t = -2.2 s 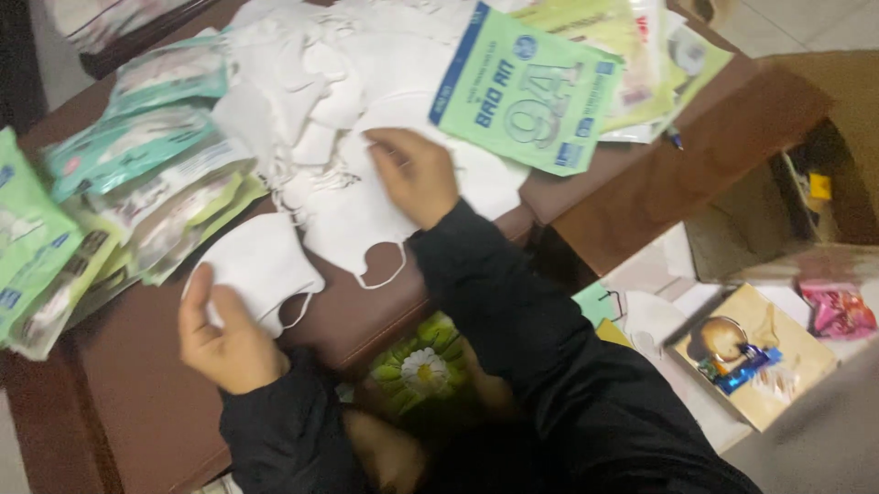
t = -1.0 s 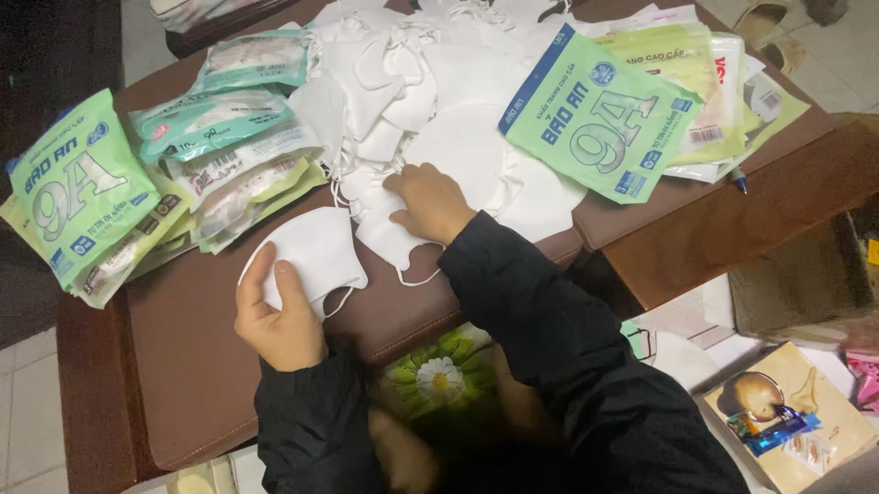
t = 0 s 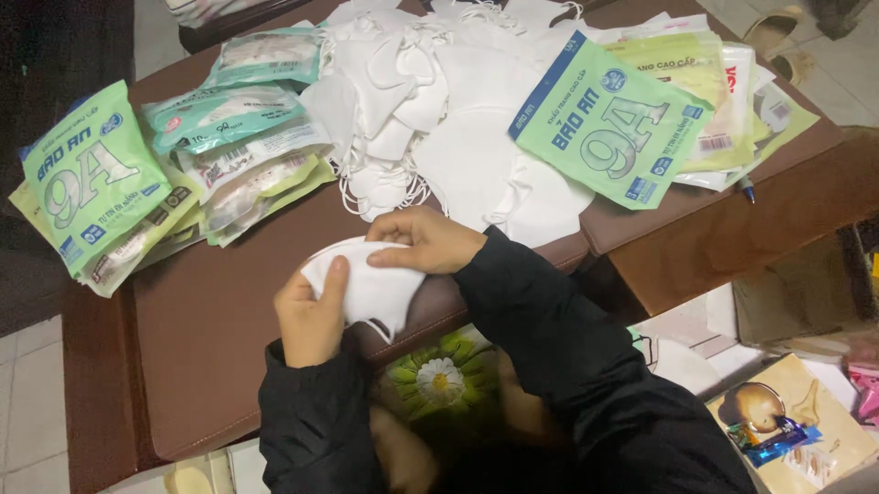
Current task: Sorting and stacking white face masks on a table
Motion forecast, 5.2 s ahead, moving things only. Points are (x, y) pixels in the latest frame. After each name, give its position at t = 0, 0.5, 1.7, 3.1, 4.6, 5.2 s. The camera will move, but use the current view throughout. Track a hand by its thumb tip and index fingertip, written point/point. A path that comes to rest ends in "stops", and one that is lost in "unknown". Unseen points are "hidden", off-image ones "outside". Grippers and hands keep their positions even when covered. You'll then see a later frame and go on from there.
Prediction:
stack of white face masks: (350, 284) (305, 257) (323, 262) (331, 266) (352, 255) (348, 253)
white face mask: (467, 162) (467, 162) (339, 256) hidden hidden hidden
white face mask: hidden hidden (472, 165) (346, 233) hidden hidden
white face mask: hidden hidden hidden (481, 160) (446, 187) (459, 177)
left hand: (340, 260)/(341, 259) (272, 260)/(264, 252) (309, 255)/(298, 243) (299, 259)/(300, 241) (309, 257)/(306, 247) (302, 259)/(303, 247)
right hand: (371, 257)/(366, 250) (409, 183)/(394, 158) (380, 206)/(381, 191) (385, 208)/(388, 170) (438, 165)/(443, 144) (488, 136)/(485, 124)

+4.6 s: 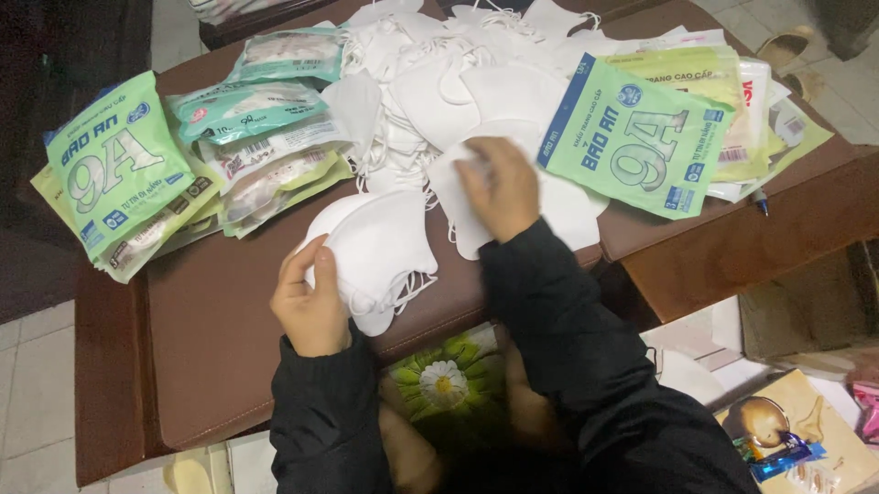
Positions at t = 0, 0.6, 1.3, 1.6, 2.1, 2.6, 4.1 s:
white face mask: (464, 189) (477, 180) (469, 180) (398, 243) hidden hidden hidden
white face mask: hidden hidden hidden (481, 163) (481, 163) (494, 177) hidden
right hand: (457, 167)/(464, 146) (508, 141)/(506, 129) (522, 123)/(514, 113) (435, 174)/(429, 165) (483, 152)/(488, 129) (503, 151)/(507, 145) (496, 179)/(511, 132)

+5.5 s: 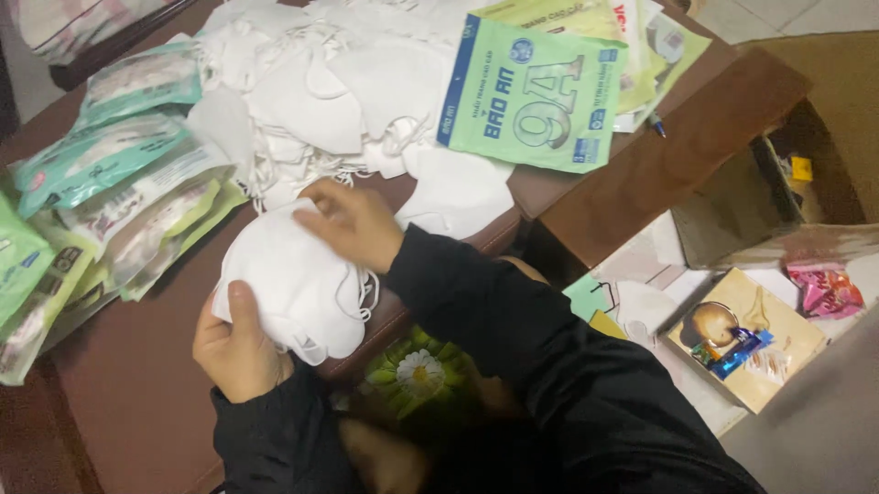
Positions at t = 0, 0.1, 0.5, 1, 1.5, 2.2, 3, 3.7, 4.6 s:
stack of white face masks: (288, 283) (284, 280) (280, 283) (276, 277) (281, 250) (328, 252) (272, 275) (257, 257) (247, 254)
white face mask: (453, 192) (453, 192) (439, 204) (430, 207) (292, 227) hidden hidden hidden hidden
white face mask: (305, 103) (305, 103) (305, 103) (305, 103) (305, 103) (313, 109) (278, 195) (248, 247) hidden
left hand: (240, 278)/(236, 274) (232, 283)/(228, 278) (224, 286)/(223, 280) (219, 290)/(215, 275) (204, 244)/(227, 222) (289, 238)/(280, 236) (219, 259)/(202, 252) (224, 267)/(205, 241) (240, 274)/(227, 260)
right hand: (300, 214)/(299, 196) (329, 191)/(327, 174) (477, 204)/(494, 179) (453, 196)/(452, 179) (294, 183)/(289, 173) (350, 140)/(345, 99) (334, 153)/(317, 141) (281, 232)/(288, 147) (359, 174)/(301, 140)

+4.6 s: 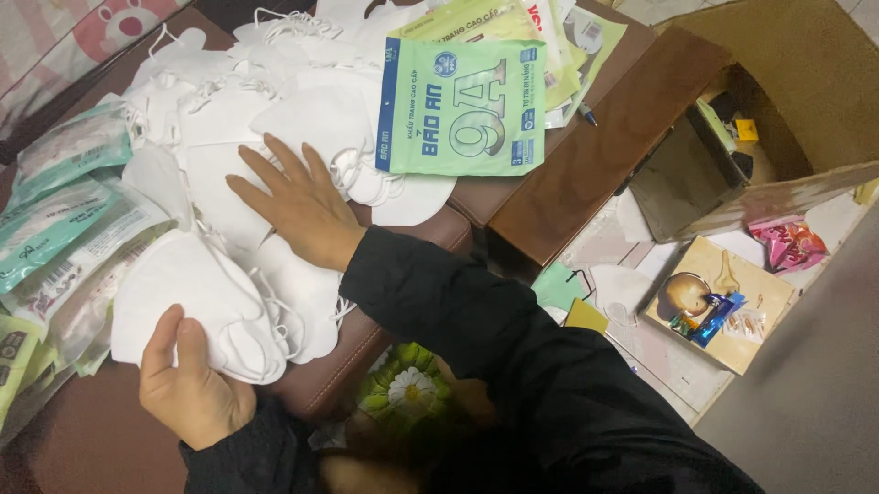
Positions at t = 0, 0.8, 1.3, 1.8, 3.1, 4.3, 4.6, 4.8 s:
stack of white face masks: (195, 302) (191, 311) (191, 311) (164, 321) (160, 317) (190, 317) (215, 311) (201, 318)
white face mask: (222, 172) (186, 202) (187, 298) hidden hidden hidden hidden hidden
white face mask: (302, 295) (302, 295) (302, 295) (302, 295) (278, 252) (237, 278) (233, 314) (197, 327)
left hand: (189, 324)/(174, 312) (131, 340)/(165, 310) (170, 326)/(160, 307) (163, 340)/(66, 361) (155, 343)/(141, 328) (140, 338)/(176, 305) (193, 316)/(201, 305) (156, 332)/(171, 325)
right hand: (300, 204)/(234, 180) (246, 202)/(238, 207) (225, 270)/(235, 260) (280, 273)/(283, 222) (290, 224)/(272, 180) (250, 209)/(247, 198) (237, 262)/(229, 245) (255, 236)/(250, 227)

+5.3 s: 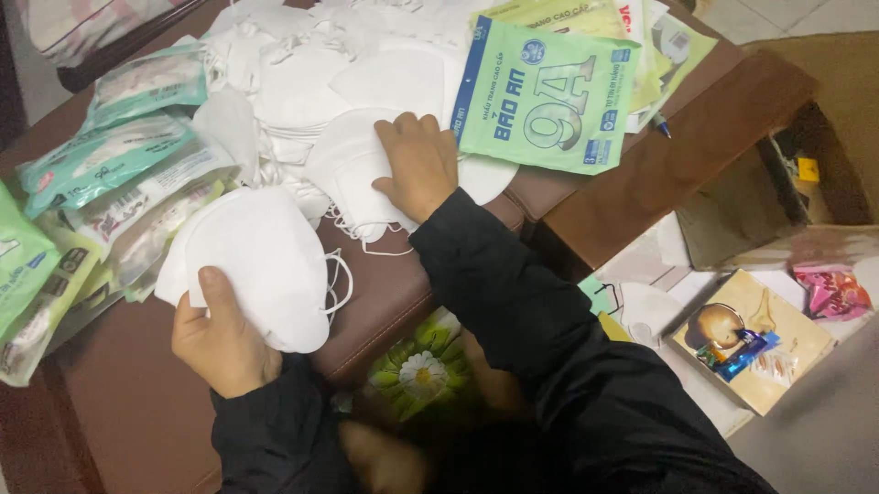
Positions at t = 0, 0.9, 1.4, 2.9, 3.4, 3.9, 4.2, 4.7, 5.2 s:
stack of white face masks: (250, 268) (255, 261) (255, 262) (267, 263) (279, 270) (276, 260) (268, 261) (267, 258) (276, 261)
white face mask: (357, 181) (349, 178) (333, 167) hidden hidden hidden hidden hidden hidden
white face mask: hidden hidden hidden (342, 135) (284, 248) hidden hidden hidden hidden
white face mask: hidden hidden hidden hidden (363, 145) (356, 172) (355, 174) (334, 144) (359, 177)
left hand: (205, 267)/(221, 273) (234, 276)/(227, 259) (227, 272)/(228, 259) (233, 264)/(234, 262) (246, 250)/(252, 255) (232, 257)/(241, 256) (217, 262)/(235, 256) (221, 263)/(237, 260) (250, 274)/(238, 257)
right hand: (380, 182)/(379, 130) (376, 160)/(377, 148) (354, 141)/(360, 140) (368, 129)/(375, 116) (308, 212)/(311, 186) (391, 143)/(386, 119) (391, 133)/(378, 127) (385, 108)/(387, 104) (355, 142)/(352, 133)

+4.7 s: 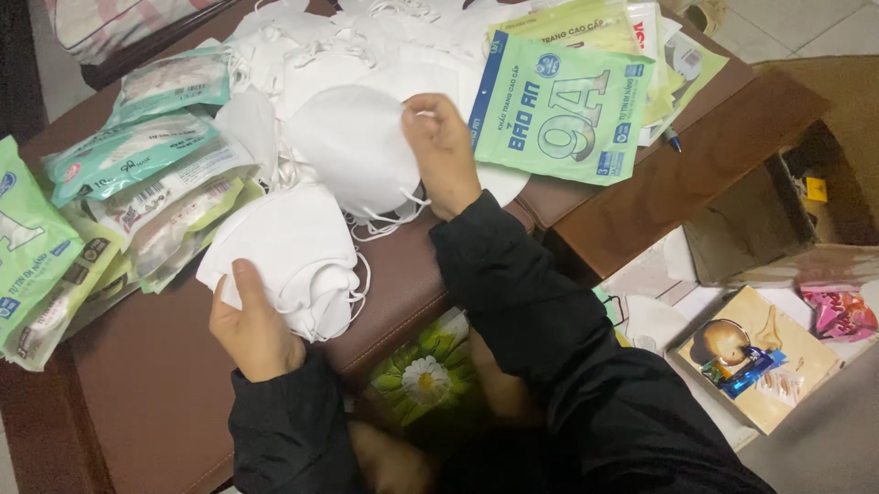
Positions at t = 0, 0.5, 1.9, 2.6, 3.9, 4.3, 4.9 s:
stack of white face masks: (283, 258) (291, 261) (304, 272) (299, 271) (298, 255) (337, 236) (337, 239)
white face mask: (354, 148) (378, 181) hidden hidden hidden hidden hidden
white face mask: hidden hidden (326, 186) (309, 230) hidden hidden hidden
white face mask: hidden hidden (325, 92) (325, 92) (362, 118) (339, 208) hidden
left hand: (238, 261)/(253, 258) (265, 273)/(255, 255) (262, 262)/(259, 254) (267, 267)/(260, 250) (256, 256)/(255, 246) (299, 202)/(298, 191) (307, 226)/(291, 211)
right hand: (405, 115)/(407, 111) (375, 147)/(372, 138) (366, 146)/(369, 136) (341, 176)/(344, 166) (404, 114)/(405, 114) (364, 172)/(364, 156) (339, 196)/(338, 184)

